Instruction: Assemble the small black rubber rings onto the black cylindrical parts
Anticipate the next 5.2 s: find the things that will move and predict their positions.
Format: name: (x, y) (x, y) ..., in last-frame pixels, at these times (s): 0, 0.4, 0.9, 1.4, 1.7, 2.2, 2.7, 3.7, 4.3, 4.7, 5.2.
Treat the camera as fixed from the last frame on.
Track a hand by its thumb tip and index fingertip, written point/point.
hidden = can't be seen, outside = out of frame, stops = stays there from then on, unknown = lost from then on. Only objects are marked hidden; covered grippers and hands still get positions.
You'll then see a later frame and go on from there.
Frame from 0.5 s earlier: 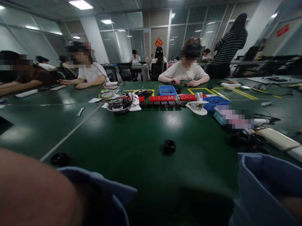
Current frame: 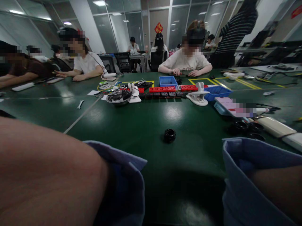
black ring: (170, 134) (170, 134) (167, 131) (165, 129) (165, 129) (167, 128) (166, 129) (168, 129) (164, 127) stops
black cylindrical part: (170, 138) (170, 138) (167, 135) (165, 133) (165, 132) (166, 132) (166, 133) (167, 133) (164, 130) stops

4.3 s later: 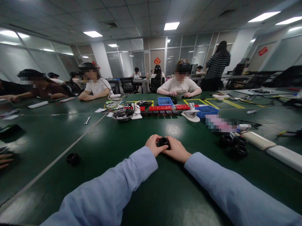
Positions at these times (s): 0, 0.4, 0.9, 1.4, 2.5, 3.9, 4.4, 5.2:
right hand: (163, 150)/(164, 141) (167, 152)/(164, 145) (165, 152)/(168, 146) (166, 155)/(164, 146) (165, 155)/(164, 142) (166, 153)/(165, 146) (167, 152)/(164, 145) (166, 154)/(162, 142)

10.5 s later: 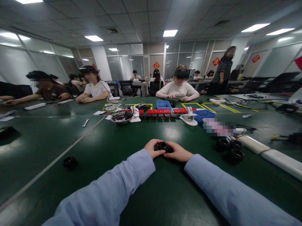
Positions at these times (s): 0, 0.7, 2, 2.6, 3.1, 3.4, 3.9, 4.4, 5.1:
right hand: (164, 156)/(161, 146) (163, 150)/(166, 146) (164, 155)/(163, 148) stops

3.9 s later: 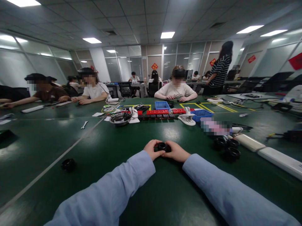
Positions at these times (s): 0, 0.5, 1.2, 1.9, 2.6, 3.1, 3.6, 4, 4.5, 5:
black ring: (162, 146) (163, 147) (162, 146) (163, 146) (162, 146) (161, 146) (162, 146) (162, 147) (170, 139) (171, 142)
black cylindrical part: (162, 149) (163, 151) (162, 149) (163, 149) (162, 149) (161, 149) (162, 150) (161, 150) (159, 147) (155, 145)
left hand: (164, 153)/(162, 144) (164, 154)/(164, 144) (165, 153)/(162, 144) (163, 153)/(162, 144) (163, 153)/(162, 144) (163, 152)/(160, 145) (163, 152)/(162, 145) (163, 156)/(161, 145) (163, 153)/(159, 145) (160, 150)/(156, 143)
right hand: (162, 155)/(164, 149) (164, 157)/(160, 149) (162, 156)/(164, 149) (163, 155)/(161, 149) (163, 155)/(163, 150) (161, 155)/(165, 149) (163, 156)/(160, 146) (160, 153)/(160, 142) (168, 142)/(171, 135) (169, 143)/(170, 135)

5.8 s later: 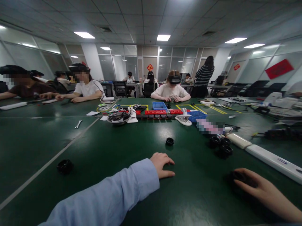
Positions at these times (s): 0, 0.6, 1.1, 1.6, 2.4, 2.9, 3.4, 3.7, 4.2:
black ring: (169, 142) (169, 142) (170, 142) (198, 171) (244, 183) (242, 162) (241, 148) (242, 149) (237, 149)
black cylindrical part: (195, 148) (236, 152) (234, 151) (234, 151) (234, 151) hidden hidden hidden hidden
left hand: (175, 176)/(175, 164) (169, 160)/(169, 153) (177, 145)/(172, 136) (208, 186)/(204, 165) (203, 187)/(196, 156) (198, 185)/(195, 160) (197, 184)/(196, 160) (197, 184)/(196, 161) (197, 184)/(196, 163)

